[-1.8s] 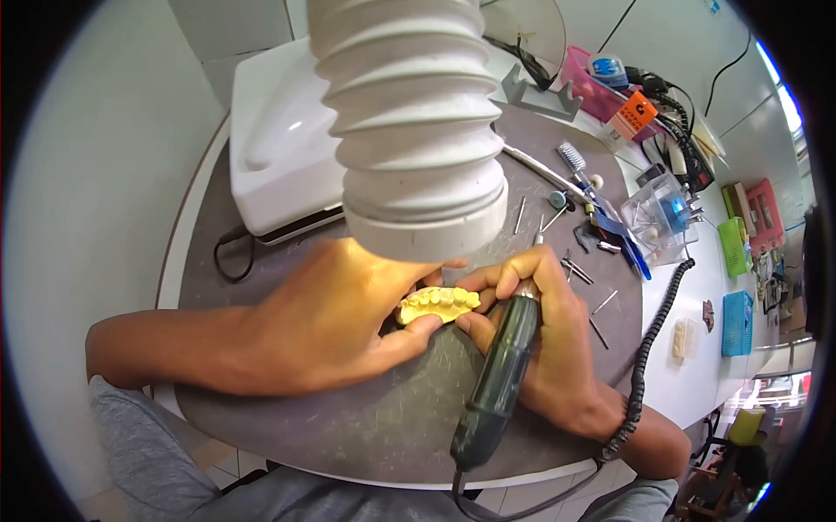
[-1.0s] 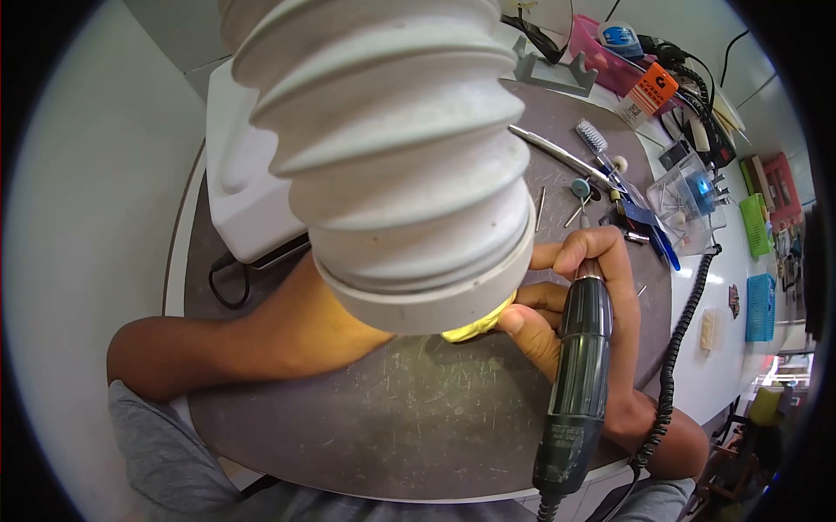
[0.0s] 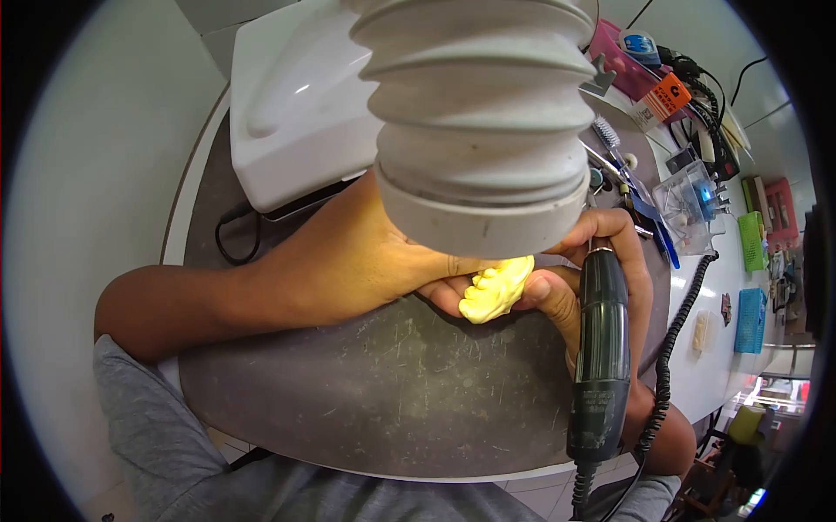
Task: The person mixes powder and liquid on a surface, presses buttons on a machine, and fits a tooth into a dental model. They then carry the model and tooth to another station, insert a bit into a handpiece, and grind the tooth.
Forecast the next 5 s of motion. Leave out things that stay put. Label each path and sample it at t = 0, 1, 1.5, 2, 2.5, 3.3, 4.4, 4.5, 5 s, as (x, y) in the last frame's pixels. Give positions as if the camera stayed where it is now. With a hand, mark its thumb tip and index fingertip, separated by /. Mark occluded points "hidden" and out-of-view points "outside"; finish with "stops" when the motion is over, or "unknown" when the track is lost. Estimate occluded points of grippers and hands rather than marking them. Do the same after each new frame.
yellow dental model: (496, 288) (497, 283) (498, 281) (500, 277) (502, 282) (509, 277) (482, 286) stops
black rotary handpiece with coiled cord: (602, 350) (585, 361) (583, 362) (587, 358) (586, 360) (579, 360) (543, 372) stops
left hand: (505, 250)/(496, 229) (495, 274)/(485, 220) (499, 261)/(494, 241) (497, 256)/(489, 242) (505, 280)/(492, 255) (501, 275)/(487, 256) (469, 294)/(483, 272) (471, 294)/(487, 275) (488, 297)/(495, 268)
right hand: (528, 273)/(564, 232) (516, 292)/(559, 236) (518, 290)/(558, 233) (523, 287)/(565, 235) (516, 295)/(563, 238) (519, 292)/(564, 240) (502, 316)/(547, 278) stops

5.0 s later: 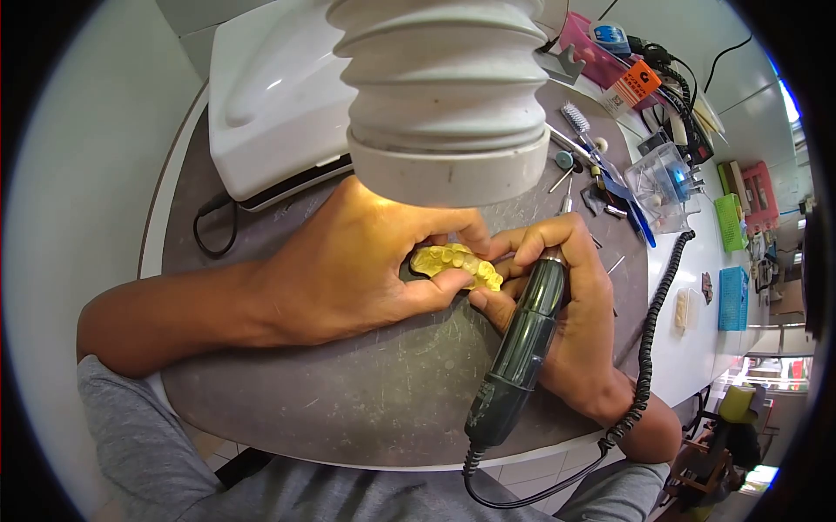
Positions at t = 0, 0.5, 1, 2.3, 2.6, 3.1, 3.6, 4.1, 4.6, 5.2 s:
yellow dental model: (456, 265) (458, 263) (457, 263) (456, 265) (459, 265) (455, 267) (458, 266) (457, 264) (489, 262) (482, 257)
black rotary handpiece with coiled cord: (521, 348) (520, 345) (518, 343) (516, 345) (512, 338) (517, 343) (515, 340) (516, 340) (546, 338) (573, 336)
left hand: (463, 275)/(469, 246) (448, 271)/(457, 252) (446, 272)/(460, 247) (438, 269)/(450, 247) (442, 267)/(455, 244) (449, 274)/(459, 250) (439, 273)/(457, 252) (448, 264)/(447, 244) (479, 270)/(490, 223) (469, 290)/(485, 218)
right hand: (479, 291)/(523, 251) (477, 285)/(520, 249) (481, 286)/(525, 251) (481, 279)/(520, 249) (483, 290)/(527, 250) (481, 288)/(524, 251) (480, 281)/(522, 250) (485, 277)/(521, 250) (514, 257)/(568, 233) (504, 264)/(551, 234)

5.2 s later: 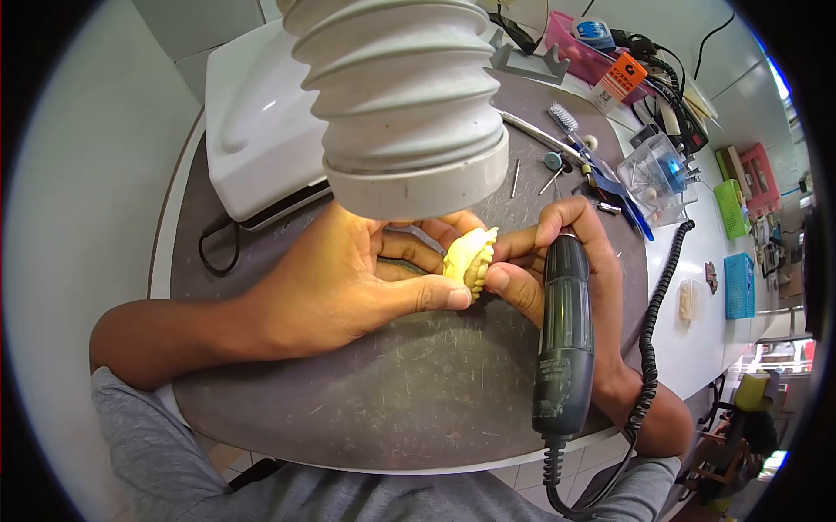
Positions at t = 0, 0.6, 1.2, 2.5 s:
yellow dental model: (470, 261) (470, 257) (471, 259) (443, 288)
black rotary handpiece with coiled cord: (564, 333) (560, 334) (563, 332) (685, 334)
left hand: (459, 293)/(473, 224) (460, 293)/(469, 226) (468, 296)/(473, 226) (422, 309)/(439, 274)
right hand: (492, 267)/(538, 235) (489, 270)/(534, 236) (487, 271)/(533, 237) (668, 329)/(666, 304)

